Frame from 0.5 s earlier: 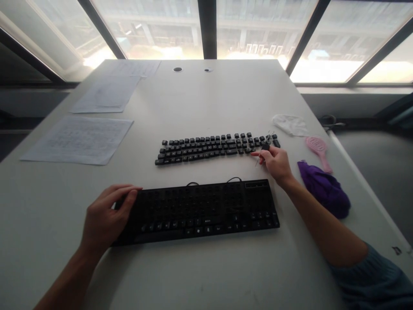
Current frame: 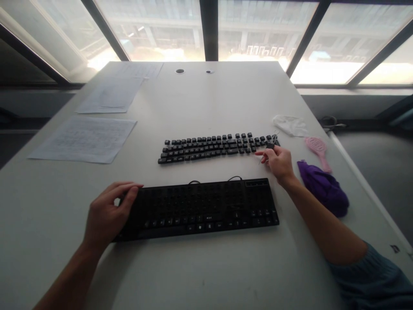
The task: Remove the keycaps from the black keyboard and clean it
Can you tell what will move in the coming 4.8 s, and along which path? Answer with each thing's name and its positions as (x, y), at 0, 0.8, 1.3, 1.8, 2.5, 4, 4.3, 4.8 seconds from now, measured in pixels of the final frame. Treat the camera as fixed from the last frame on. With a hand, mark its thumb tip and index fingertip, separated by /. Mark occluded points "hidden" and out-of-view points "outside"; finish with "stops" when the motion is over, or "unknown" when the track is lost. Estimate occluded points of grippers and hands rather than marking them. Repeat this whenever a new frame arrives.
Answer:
black keyboard: (198, 209) (188, 224) (198, 228) (198, 232) (203, 227) (207, 220) stops
wire keycap puller with black grip: (270, 147) (229, 181) (158, 218) (145, 208) (151, 201) (155, 196) stops
left hand: (136, 190)/(138, 189) (100, 210)/(111, 200) (108, 219)/(120, 210) (119, 248)/(128, 229) (119, 231)/(122, 225) (80, 225)/(79, 221) (83, 230)/(81, 227) (95, 230)/(96, 216)
right hand: (266, 151)/(260, 156) (223, 187)/(220, 186) (150, 229)/(158, 235) (138, 216)/(145, 219) (144, 210)/(148, 211) (147, 206)/(151, 208) stops

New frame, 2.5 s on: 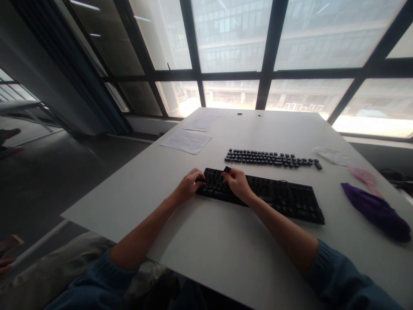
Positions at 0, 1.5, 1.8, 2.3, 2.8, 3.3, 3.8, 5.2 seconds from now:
black keyboard: (258, 194) (259, 193) (259, 193) (259, 193) (272, 203) (278, 206) stops
wire keycap puller with black grip: (227, 171) (230, 169) (230, 168) (229, 169) (242, 178) stops
wide black keycap: hidden hidden hidden hidden hidden hidden (211, 182) (227, 160)
left hand: (205, 183)/(206, 182) (194, 170)/(196, 167) (196, 172)/(197, 169) (198, 176)/(200, 170) (206, 183)/(210, 176) (216, 192)/(219, 183) (215, 188)/(218, 176) (228, 163)/(227, 160)
right hand: (223, 174)/(223, 177) (225, 172)/(224, 176) (225, 172)/(224, 176) (225, 172)/(224, 176) (237, 180)/(238, 186) (240, 181)/(240, 188) stops

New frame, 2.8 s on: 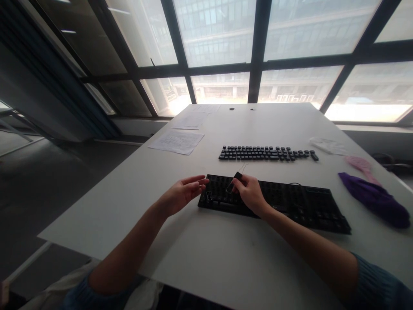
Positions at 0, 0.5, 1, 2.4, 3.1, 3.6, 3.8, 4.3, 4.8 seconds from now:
wide black keycap: hidden hidden (204, 185) (221, 159) stops
left hand: (200, 186)/(204, 178) (211, 195)/(214, 184) (209, 190)/(211, 177) (222, 161)/(221, 158) (223, 161)/(222, 161) (213, 155)/(214, 157) (211, 161)/(212, 162) (219, 182)/(220, 184) (220, 185)/(219, 186)

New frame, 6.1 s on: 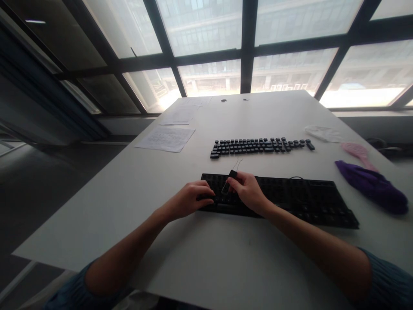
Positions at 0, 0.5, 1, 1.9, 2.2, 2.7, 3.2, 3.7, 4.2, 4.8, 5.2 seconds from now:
wire keycap puller with black grip: (232, 175) (233, 175) (233, 175) (233, 175) (233, 174) (234, 174) (217, 175) (213, 184) (214, 187) (215, 182) (217, 181)
left hand: (212, 202)/(215, 198) (213, 202)/(215, 199) (213, 199)/(215, 197) (214, 197)/(217, 197) (214, 196)/(216, 195) (214, 196)/(216, 194) (205, 178)/(209, 181) (205, 179)/(211, 182) (214, 203)/(212, 199) (214, 196)/(215, 192) (213, 193)/(214, 182)
right hand: (228, 179)/(230, 188) (228, 179)/(230, 186) (229, 178)/(231, 186) (228, 179)/(231, 186) (229, 178)/(231, 185) (230, 178)/(231, 185) (217, 181)/(221, 188) (212, 189)/(215, 196) (213, 191)/(214, 197) (215, 187)/(216, 193) (215, 186)/(212, 189)

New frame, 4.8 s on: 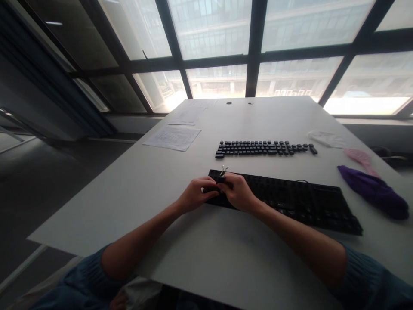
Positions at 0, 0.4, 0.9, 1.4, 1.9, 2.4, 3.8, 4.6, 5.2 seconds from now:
wire keycap puller with black grip: (221, 179) (222, 178) (228, 173) (229, 171) (229, 170) (229, 171) (235, 170) (226, 178) (221, 189)
small black keycap: hidden hidden (220, 186) (215, 158) (226, 154) stops
left hand: (219, 193)/(220, 190) (218, 190)/(219, 180) (218, 190)/(220, 182) (218, 160)/(216, 156) (226, 157)/(226, 154) (227, 155)/(226, 152) (217, 169)/(218, 172) (215, 181)/(217, 182) (224, 200)/(222, 195)
right hand: (220, 184)/(220, 190) (220, 183)/(217, 186) (223, 177)/(224, 183) (225, 174)/(224, 180) (225, 174)/(225, 180) (225, 175)/(225, 181) (232, 176)/(233, 181) (225, 183)/(228, 190) (222, 193)/(223, 199)

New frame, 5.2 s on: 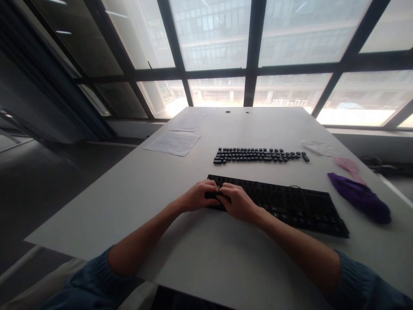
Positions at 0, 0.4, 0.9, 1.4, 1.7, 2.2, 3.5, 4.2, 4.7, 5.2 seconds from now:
wire keycap puller with black grip: (218, 193) (222, 186) (227, 179) (232, 174) (232, 175) (231, 175) (231, 175) (237, 171) (232, 178) (231, 179)
small black keycap: hidden hidden (223, 187) (222, 177) (227, 159) stops
left hand: (220, 203)/(219, 199) (222, 198)/(221, 198) (221, 193)/(222, 185) (220, 178)/(221, 174) (228, 162)/(227, 161) (228, 163)/(226, 163) (228, 162)/(228, 160) (220, 153)/(220, 154) (218, 183)/(220, 185) (215, 182)/(218, 181)
right hand: (219, 196)/(220, 202) (223, 190)/(223, 196) (226, 183)/(226, 189) (229, 178)/(229, 184) (229, 178)/(228, 183) (228, 178)/(227, 184) (227, 179)/(227, 184) (234, 173)/(231, 175) (231, 182)/(230, 188) (230, 184)/(233, 191)

